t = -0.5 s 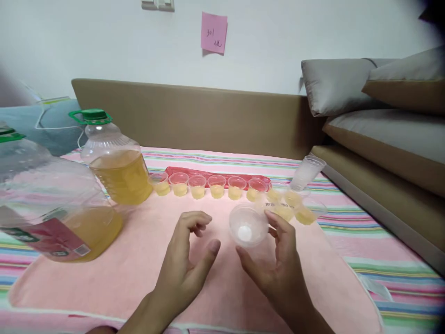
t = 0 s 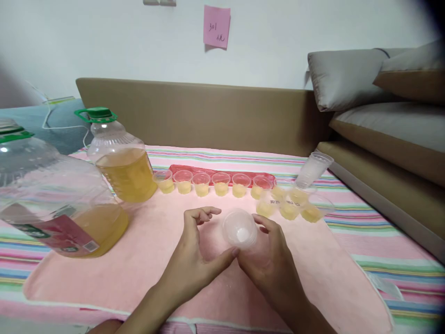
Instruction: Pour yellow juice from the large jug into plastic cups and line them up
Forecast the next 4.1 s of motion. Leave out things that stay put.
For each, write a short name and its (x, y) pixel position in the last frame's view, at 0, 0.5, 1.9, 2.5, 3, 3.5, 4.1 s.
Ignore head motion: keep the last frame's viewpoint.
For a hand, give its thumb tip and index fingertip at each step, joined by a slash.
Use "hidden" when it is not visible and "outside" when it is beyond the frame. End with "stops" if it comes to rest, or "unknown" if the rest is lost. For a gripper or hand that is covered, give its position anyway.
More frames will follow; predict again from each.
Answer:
stack of clear plastic cups: (241, 232) (238, 235) (400, 204) (366, 213) stops
left hand: (233, 244)/(211, 221) (233, 244)/(211, 224) (226, 240)/(209, 219) (230, 246)/(215, 221) (230, 244)/(216, 222) (202, 211)/(206, 223) (206, 215)/(208, 224)
right hand: (243, 244)/(254, 218) (244, 247)/(250, 221) (370, 207)/(437, 203) (343, 215)/(393, 214) (366, 209)/(408, 206) (228, 250)/(240, 216) (232, 244)/(241, 215)

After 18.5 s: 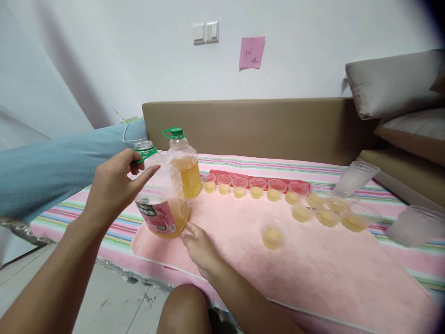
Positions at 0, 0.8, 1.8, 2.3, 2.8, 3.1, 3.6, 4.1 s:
clear plastic cup: (273, 236) (273, 236) (279, 219) (279, 205) stops
left hand: (157, 167)/(141, 168) (243, 202)/(245, 202) (254, 215)/(255, 222) (253, 214)/(254, 222) (254, 216)/(254, 224) (255, 216)/(254, 225) (255, 219)/(256, 226) (255, 220)/(256, 227)

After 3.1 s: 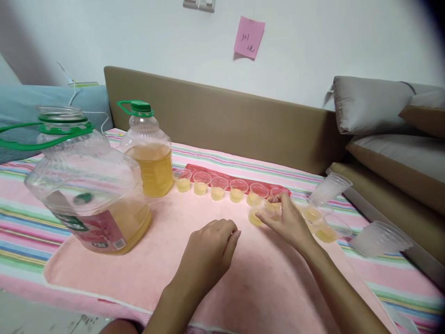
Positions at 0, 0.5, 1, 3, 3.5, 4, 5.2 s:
stack of clear plastic cups: (380, 239) (380, 239) (380, 239) (380, 239) (382, 234) (392, 237) (288, 262)
right hand: (261, 212)/(274, 203) (262, 212)/(276, 203) (261, 211)/(277, 203) outside/(414, 260) (367, 230)/(404, 235) (381, 232)/(420, 236) (298, 279)/(307, 244)

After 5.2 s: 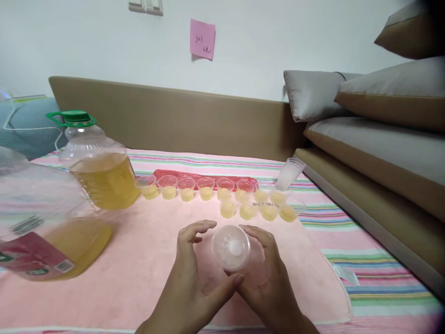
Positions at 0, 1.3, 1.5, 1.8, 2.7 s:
stack of clear plastic cups: (232, 250) (239, 253) (248, 248) (297, 213) (331, 209)
clear plastic cup: hidden (216, 238) (183, 216) (188, 224) (212, 244)
left hand: (232, 269)/(209, 227) (209, 248)/(186, 223) (168, 222)/(139, 212) (187, 233)/(163, 209) (210, 255)/(201, 224)
right hand: (233, 264)/(247, 230) (236, 260)/(245, 236) (240, 255)/(255, 229) (286, 221)/(321, 205) (321, 207)/(352, 211)

